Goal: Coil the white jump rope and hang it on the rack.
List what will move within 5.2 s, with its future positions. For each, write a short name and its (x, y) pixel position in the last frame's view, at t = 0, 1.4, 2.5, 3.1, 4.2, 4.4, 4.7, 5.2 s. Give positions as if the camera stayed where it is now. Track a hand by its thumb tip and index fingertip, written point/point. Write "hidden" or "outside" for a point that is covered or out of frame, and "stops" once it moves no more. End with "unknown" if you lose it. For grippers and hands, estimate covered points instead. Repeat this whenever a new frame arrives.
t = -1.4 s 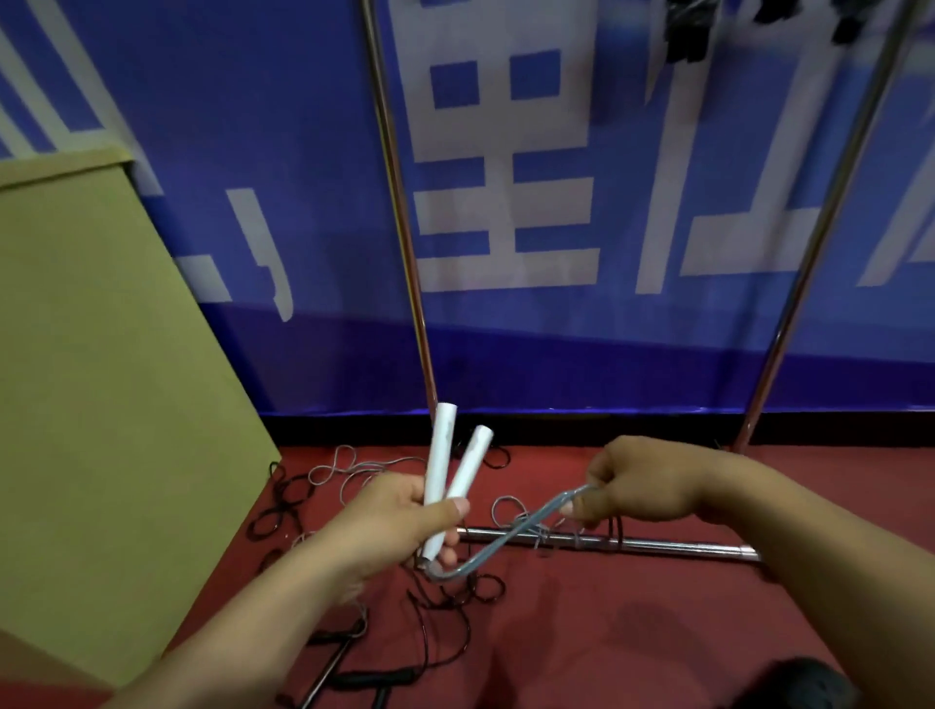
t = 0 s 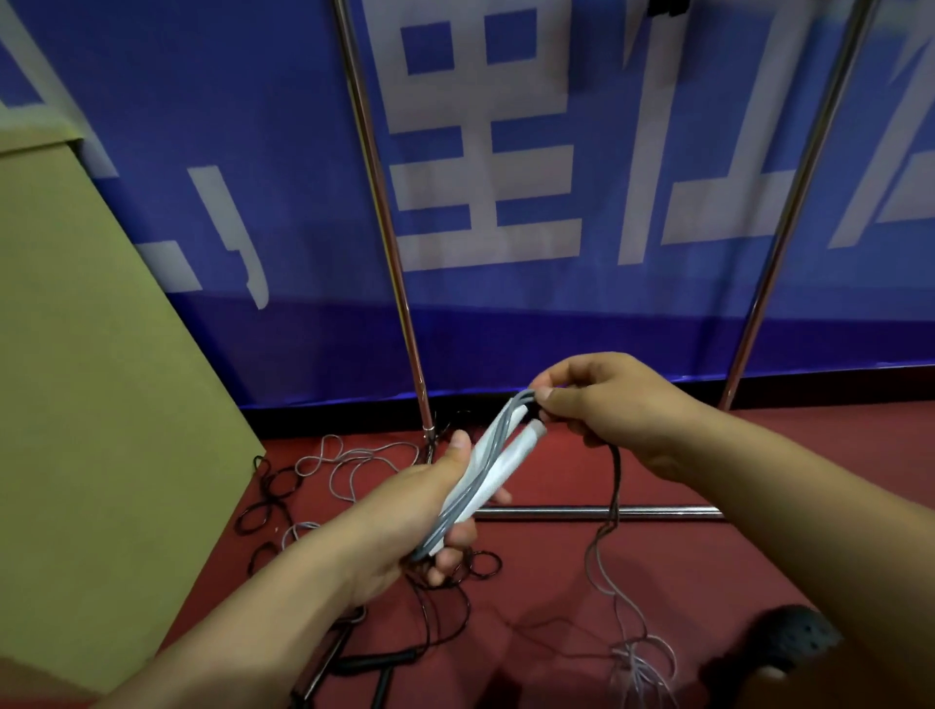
white-handled jump rope with gray cord: (482, 471) (465, 436) (520, 480) (535, 495) (550, 489) (566, 494) (549, 435) (458, 392)
left hand: (473, 425)/(514, 505) (473, 434)/(464, 456) (562, 488)/(489, 508) (510, 470)/(501, 522) (548, 509)/(530, 522) (563, 513)/(548, 525) (541, 459)/(551, 466) (457, 403)/(466, 431)
right hand: (537, 392)/(530, 400) (510, 500)/(544, 503) (540, 442)/(542, 440) (534, 445)/(536, 444) (527, 436)/(552, 424) (545, 441)/(554, 438) (524, 430)/(517, 452) (504, 441)/(504, 449)

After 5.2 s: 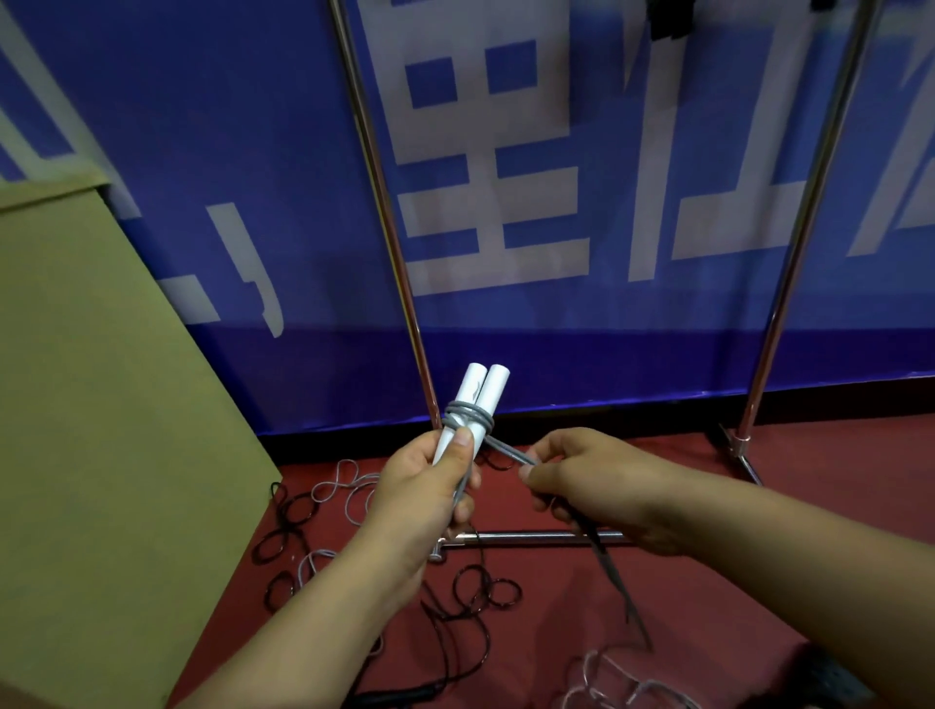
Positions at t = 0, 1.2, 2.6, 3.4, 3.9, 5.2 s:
white-handled jump rope with gray cord: (467, 420) (537, 489) (496, 428) (493, 452) (478, 451) (529, 559)
left hand: (467, 431)/(477, 459) (528, 506)/(511, 513) (499, 450)/(497, 469) (486, 469)/(484, 470) (472, 468)/(466, 470) (515, 571)/(493, 570)
right hand: (516, 468)/(516, 477) (558, 435)/(564, 457) (506, 469)/(532, 493) (514, 493)/(553, 521) (539, 513)/(572, 538) (541, 490)/(562, 501)

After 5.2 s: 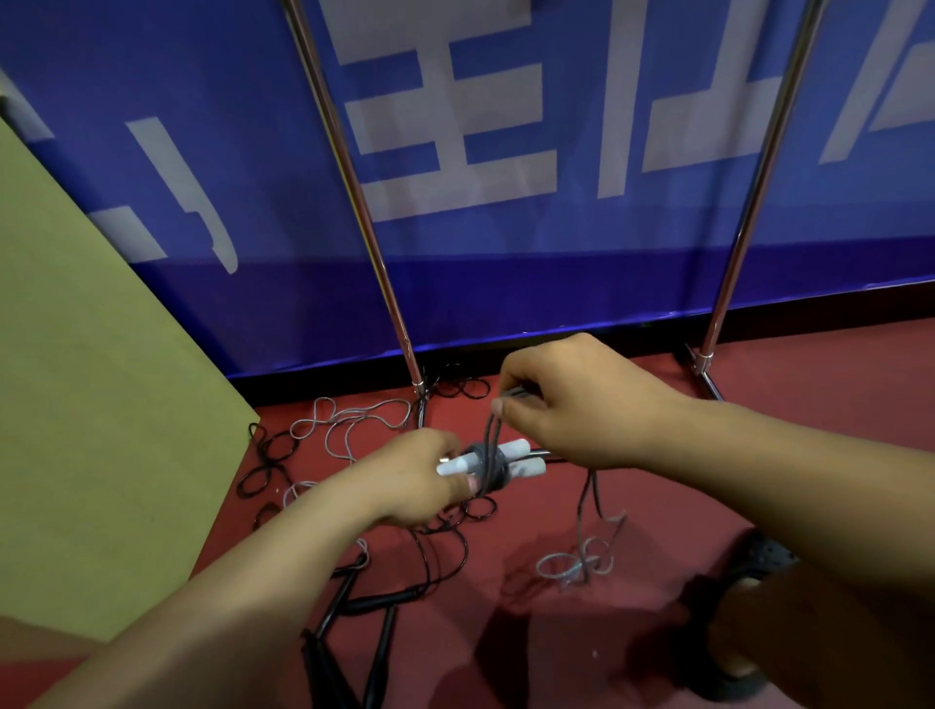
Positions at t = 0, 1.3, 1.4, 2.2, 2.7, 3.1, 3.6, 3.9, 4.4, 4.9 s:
white-handled jump rope with gray cord: (488, 465) (553, 428) (548, 415) (436, 371) (442, 384) (464, 435) (522, 473) (527, 447) (474, 363) (436, 356)
left hand: (477, 479)/(457, 480) (526, 461)/(524, 455) (523, 454)/(521, 446) (435, 394)/(430, 402) (443, 405)/(432, 415) (473, 452)/(455, 455) (497, 497)/(495, 487) (496, 476)/(519, 463) (456, 401)/(478, 391) (433, 380)/(436, 392)
right hand: (495, 398)/(517, 407) (516, 398)/(529, 391) (517, 391)/(528, 388) (472, 421)/(489, 437) (481, 437)/(490, 431) (470, 429)/(483, 432) (486, 448)/(513, 420) (493, 415)/(489, 403) (491, 384)/(496, 406) (504, 425)/(518, 425)

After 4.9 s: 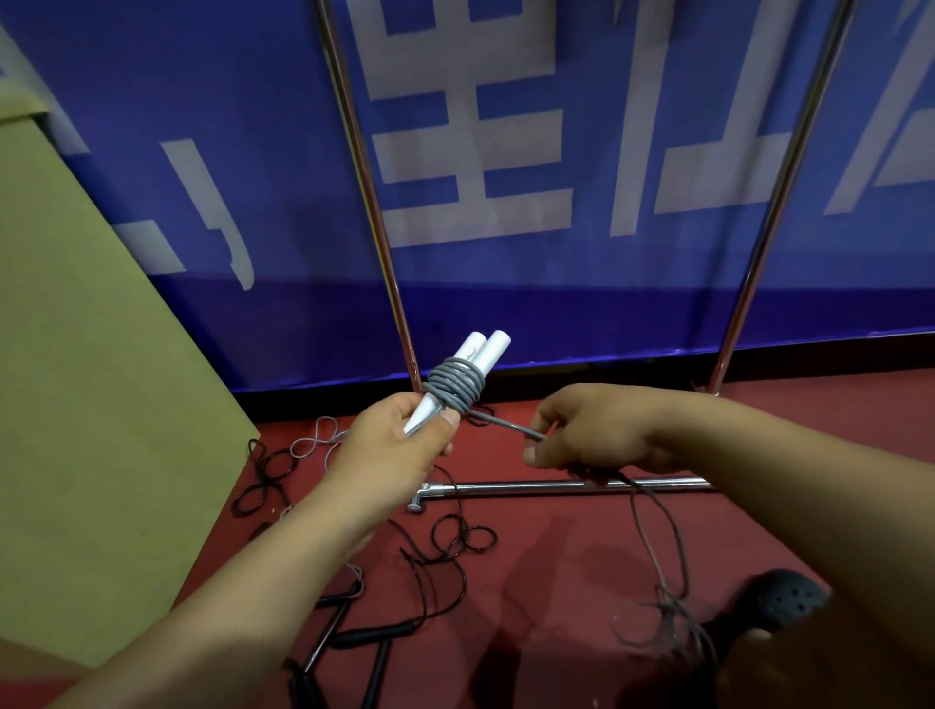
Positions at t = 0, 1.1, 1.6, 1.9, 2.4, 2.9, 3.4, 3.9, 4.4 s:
white-handled jump rope with gray cord: (454, 384) (484, 460) (535, 480) (546, 481) (554, 474) (555, 448) (487, 394) (428, 392) (446, 404)
left hand: (451, 409)/(453, 420) (467, 489)/(458, 489) (501, 511)/(498, 496) (512, 520)/(496, 498) (560, 509)/(513, 487) (561, 489)/(516, 473) (493, 413)/(476, 423) (431, 403)/(418, 417) (452, 415)/(429, 431)
right hand: (519, 458)/(533, 458) (541, 391)/(541, 386) (533, 411)/(533, 405) (532, 418)/(534, 415) (540, 420)/(533, 418) (530, 415)/(532, 415) (516, 405)/(515, 426) (500, 404)/(507, 428) (513, 405)/(526, 423)

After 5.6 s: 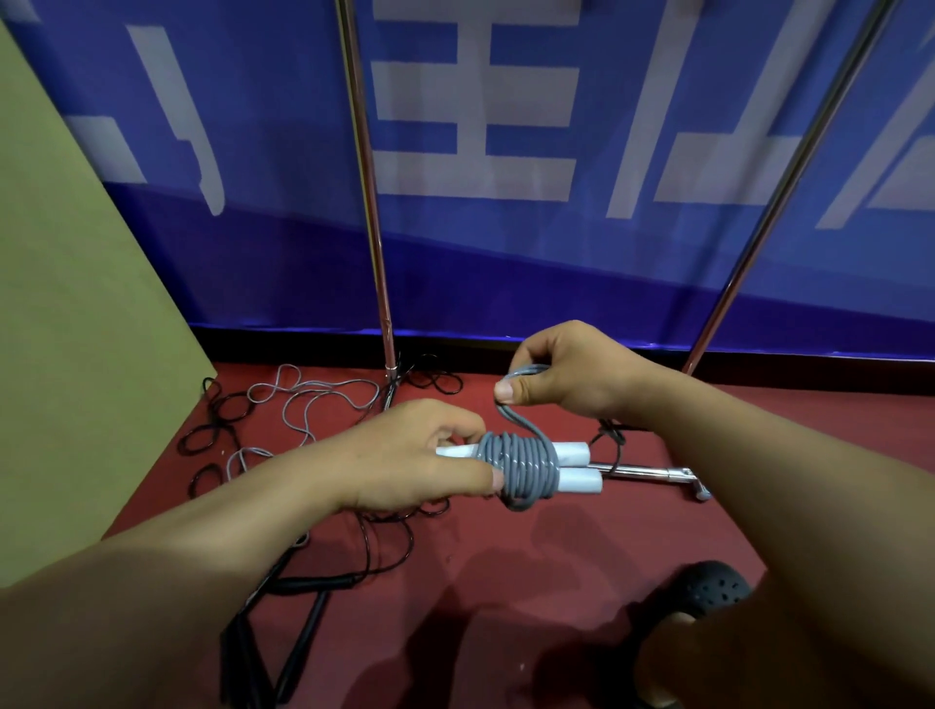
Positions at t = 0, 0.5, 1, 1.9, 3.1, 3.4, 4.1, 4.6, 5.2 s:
white-handled jump rope with gray cord: (519, 468) (512, 384) (462, 324) (416, 331) (455, 380) (476, 417) (499, 462) (530, 431) (457, 288)
left hand: (507, 481)/(462, 475) (473, 432)/(489, 420) (444, 362)/(451, 367) (407, 362)/(401, 364) (442, 412)/(431, 410) (461, 440)/(446, 437) (465, 486)/(452, 475) (487, 466)/(490, 456) (449, 325)/(450, 334)
right hand: (490, 393)/(509, 393) (458, 382)/(490, 385) (461, 358)/(469, 394) (454, 425)/(449, 421) (481, 371)/(484, 380) (487, 389)/(495, 400) (475, 402)/(495, 398) (486, 380)/(491, 386) (474, 318)/(456, 375)

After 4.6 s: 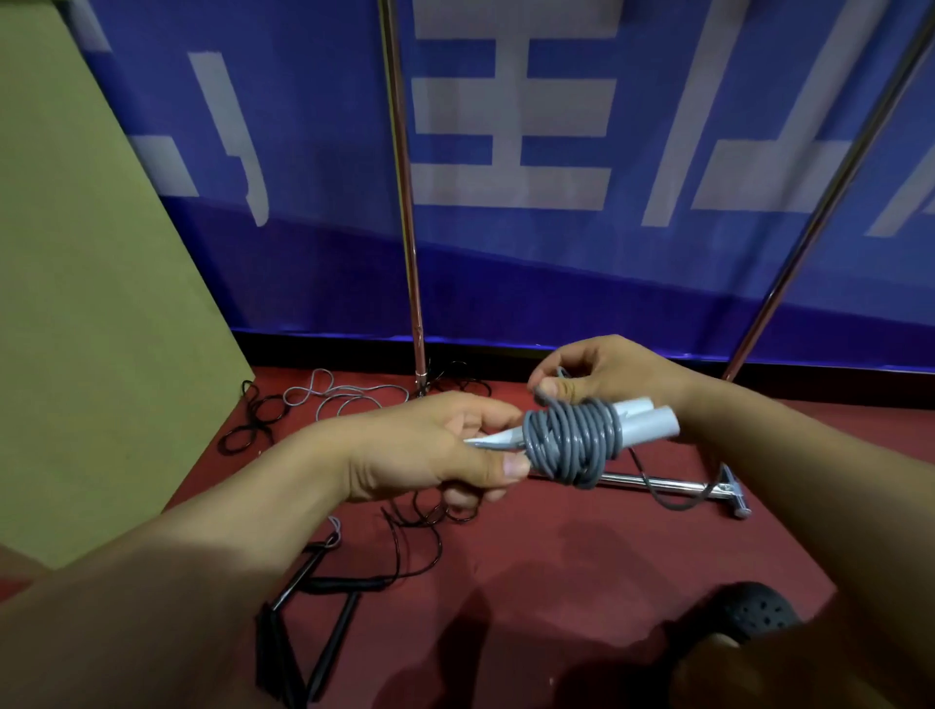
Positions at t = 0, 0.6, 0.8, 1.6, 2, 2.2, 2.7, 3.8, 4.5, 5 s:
white-handled jump rope with gray cord: (571, 440) (499, 297) (473, 283) (457, 303) (448, 309) (454, 324) (457, 354) (592, 442) (532, 333) (496, 345)
left hand: (530, 473)/(530, 464) (493, 333)/(493, 341) (472, 319)/(468, 329) (454, 335)/(457, 346) (443, 344)/(452, 350) (446, 354)/(449, 357) (445, 384)/(428, 383) (543, 456)/(538, 452) (509, 367)/(504, 385) (477, 368)/(465, 382)
right hand: (528, 388)/(530, 393) (515, 327)/(495, 382) (516, 336)/(492, 384) (501, 347)/(533, 398) (521, 385)/(506, 404) (505, 405)/(492, 438) (493, 423)/(515, 454) (562, 362)/(562, 364) (532, 370)/(549, 388) (498, 415)/(522, 438)

